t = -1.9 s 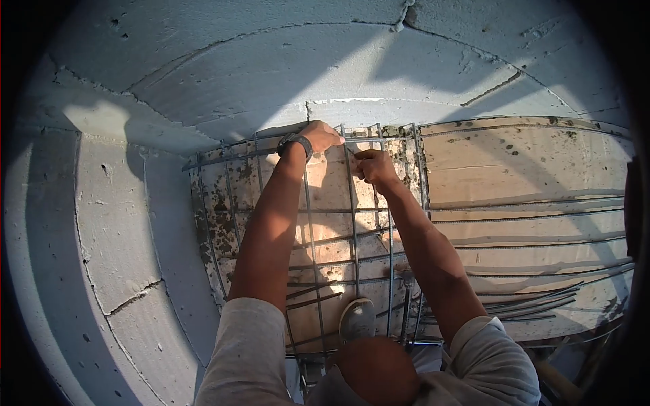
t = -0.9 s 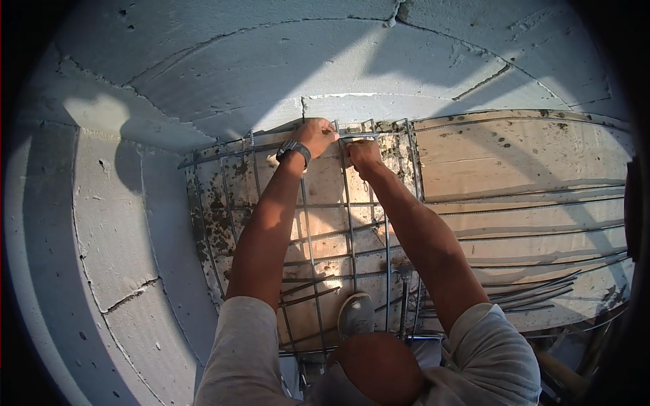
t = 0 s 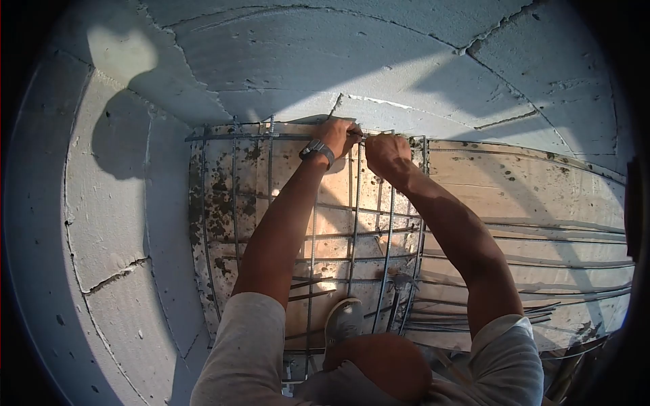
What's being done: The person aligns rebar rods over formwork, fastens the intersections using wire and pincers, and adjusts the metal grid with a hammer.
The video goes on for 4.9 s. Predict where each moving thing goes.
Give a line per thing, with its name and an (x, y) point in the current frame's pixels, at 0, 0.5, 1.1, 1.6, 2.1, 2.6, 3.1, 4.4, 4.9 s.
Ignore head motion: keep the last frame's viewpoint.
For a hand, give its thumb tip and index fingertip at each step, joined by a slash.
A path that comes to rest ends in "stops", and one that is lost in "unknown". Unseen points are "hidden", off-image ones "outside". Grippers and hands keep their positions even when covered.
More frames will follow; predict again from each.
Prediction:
long-handled steel pincers: (303, 290) (303, 290) (303, 290) (303, 290) (305, 291) (393, 255) (388, 141) (398, 161) (392, 171)
left hand: (354, 132)/(352, 128) (359, 141)/(353, 133) (353, 141)/(356, 129) (363, 142)/(359, 134) (364, 143)/(359, 134) (361, 144)/(356, 135) (359, 141)/(355, 129) stops
right hand: (373, 154)/(373, 156) (364, 133)/(358, 129) (362, 158)/(361, 160) (412, 270)/(417, 275) (314, 300)/(303, 285) (407, 275)/(415, 282) (422, 155)/(407, 140) (418, 169)/(418, 171) (396, 196)/(401, 196)

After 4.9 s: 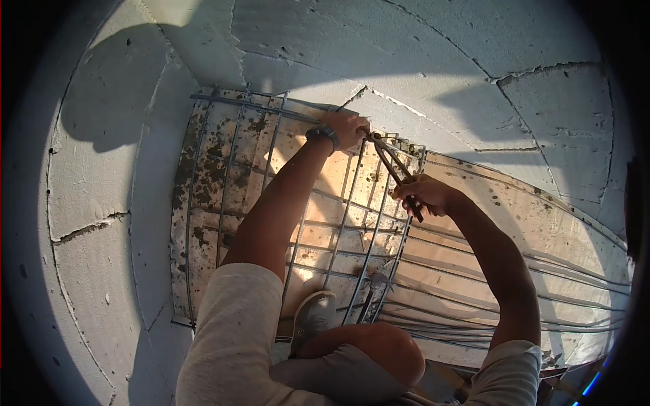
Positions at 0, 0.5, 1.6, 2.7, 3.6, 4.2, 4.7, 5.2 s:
long-handled steel pincers: (396, 171) (402, 163) (381, 175) (392, 178) (399, 163) (395, 166) (395, 157) (401, 154)
thin tie wire: (370, 136) (367, 137) (366, 134) (369, 142) (369, 139) (369, 151) (368, 144) (372, 145)
right hand: (395, 195)/(398, 196) (398, 164)/(416, 183) (398, 181)/(373, 190) (413, 181)/(395, 193) (424, 187)/(417, 165) (409, 184)/(413, 184) (409, 190)/(417, 164) (430, 171)/(426, 163)

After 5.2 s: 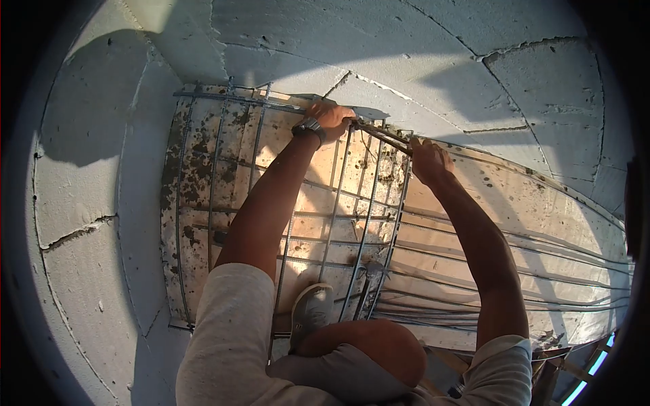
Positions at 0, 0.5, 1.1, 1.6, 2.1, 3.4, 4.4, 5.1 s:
long-handled steel pincers: (389, 139) (389, 132) (387, 142) (365, 159) (381, 159) (379, 158) (375, 165) (382, 155)
right hand: (419, 155)/(415, 147) (426, 144)/(420, 138) (407, 158)/(411, 159) (370, 158)/(366, 176) (383, 191)/(401, 165) (385, 181)/(381, 184) (370, 197)/(390, 167) (397, 178)/(401, 164)

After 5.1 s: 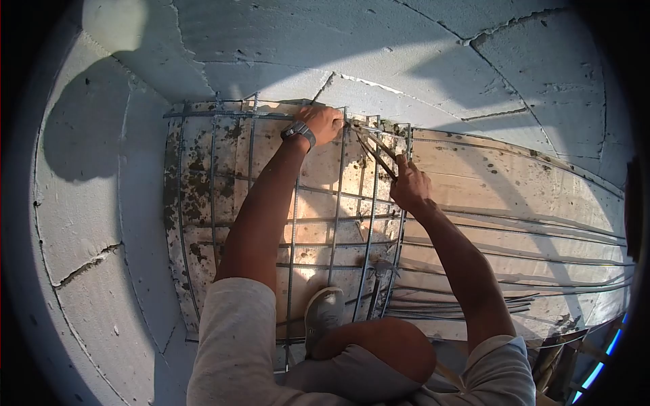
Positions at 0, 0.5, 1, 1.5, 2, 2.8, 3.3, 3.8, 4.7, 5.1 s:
long-handled steel pincers: (379, 153) (367, 164) (374, 178) (361, 175) (361, 173) (461, 168) (363, 171) (367, 169) (366, 169) (381, 156)
right hand: (397, 175)/(399, 160) (361, 179)/(367, 182) (383, 179)/(384, 192) (349, 200)/(354, 188) (351, 203)/(361, 185) (452, 171)/(448, 152) (365, 183)/(357, 166) (358, 167)/(362, 187) (357, 196)/(375, 174) (383, 173)/(401, 165)

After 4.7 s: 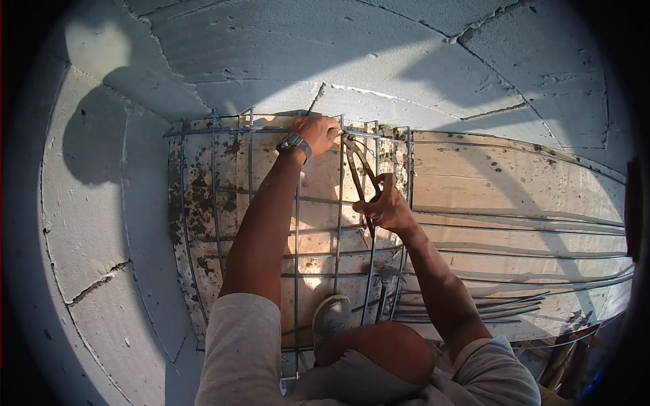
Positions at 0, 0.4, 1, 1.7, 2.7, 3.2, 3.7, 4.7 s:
long-handled steel pincers: (364, 178) (379, 163) (353, 181) (374, 164) (377, 183) (376, 184) (366, 175) (386, 285)
thin tie wire: (344, 134) (347, 135) (344, 133) (345, 135) (350, 149) (396, 138) (376, 129) (364, 239)
left hand: (337, 132)/(337, 129) (339, 130)/(336, 126) (336, 131)/(333, 127) (338, 132)/(336, 129) (337, 132)/(336, 127) (337, 130)/(334, 125) (337, 130)/(335, 127) (366, 258)/(374, 255)
right hand: (356, 205)/(373, 182) (382, 180)/(400, 171) (373, 177)/(332, 186) (381, 182)/(396, 192) (393, 181)/(370, 198) (354, 197)/(349, 204) (355, 195)/(349, 205) (396, 303)/(375, 301)

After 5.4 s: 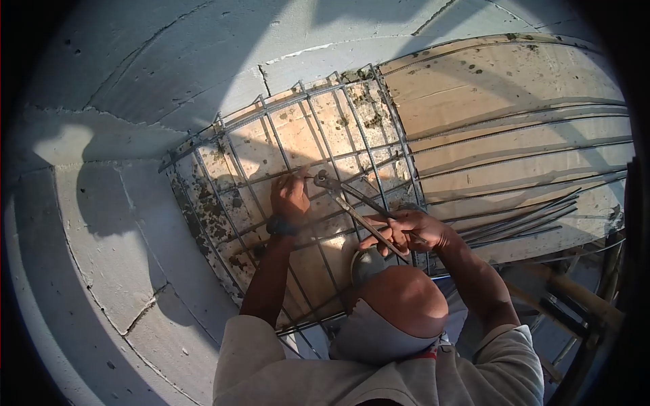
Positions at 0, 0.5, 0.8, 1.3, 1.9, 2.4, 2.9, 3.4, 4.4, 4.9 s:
long-handled steel pincers: (363, 209) (377, 210) (356, 224) (391, 156) (402, 159) (425, 159) (383, 134) (386, 138) (402, 159) (402, 159)
thin tie wire: (309, 177) (316, 197) (268, 167) hidden hidden hidden (238, 225) (247, 237) (377, 154) (357, 101)
left hand: (298, 183)/(304, 171) (306, 196)/(309, 183) (282, 177)/(287, 170) (242, 234)/(236, 228) (257, 225)/(238, 223) (252, 229)/(243, 231) (252, 235)/(243, 235) (244, 248)/(235, 254) (371, 145)/(374, 136) (339, 89)/(334, 81)
right hand: (392, 220)/(366, 220) (412, 214)/(389, 205) (395, 242)/(371, 232) (398, 180)/(410, 154) (419, 177)/(416, 162) (446, 175)/(444, 161) (396, 156)/(408, 142) (407, 148)/(406, 141) (376, 163)/(370, 160) (367, 109)/(368, 112)

